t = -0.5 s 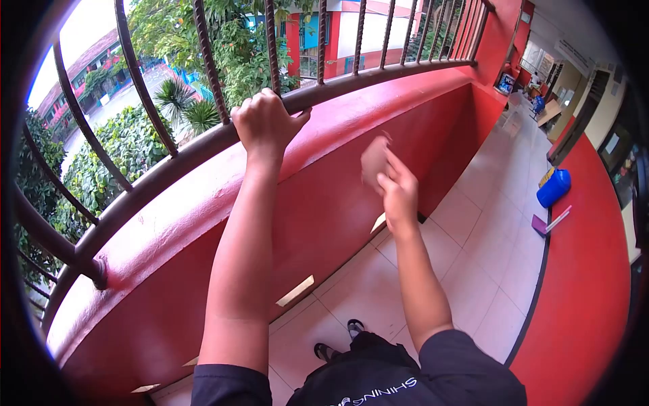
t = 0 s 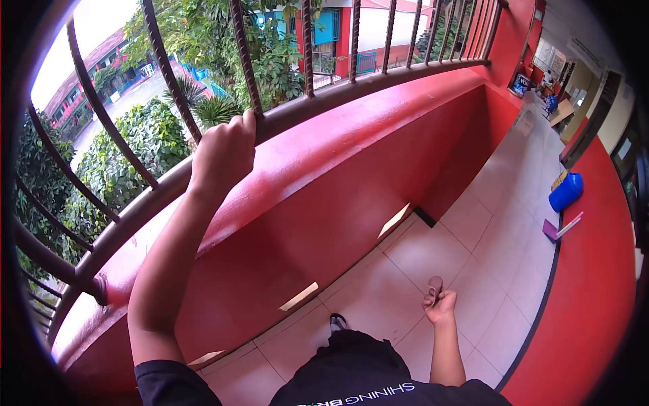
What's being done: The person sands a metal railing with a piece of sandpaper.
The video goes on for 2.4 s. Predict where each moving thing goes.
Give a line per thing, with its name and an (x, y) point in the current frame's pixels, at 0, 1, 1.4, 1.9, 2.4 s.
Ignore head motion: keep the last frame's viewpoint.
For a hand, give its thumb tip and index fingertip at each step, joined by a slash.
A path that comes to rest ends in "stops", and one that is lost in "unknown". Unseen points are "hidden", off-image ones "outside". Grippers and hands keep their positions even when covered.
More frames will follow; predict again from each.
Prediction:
small brown piece of sandpaper: (435, 288) (354, 89) (337, 91) (330, 90) (326, 95)
left hand: (245, 144)/(241, 126) (243, 128)/(242, 132) stops
right hand: (440, 292)/(436, 286) (349, 102)/(350, 88) (337, 104)/(338, 84) (329, 115)/(329, 80) (318, 109)/(325, 92)

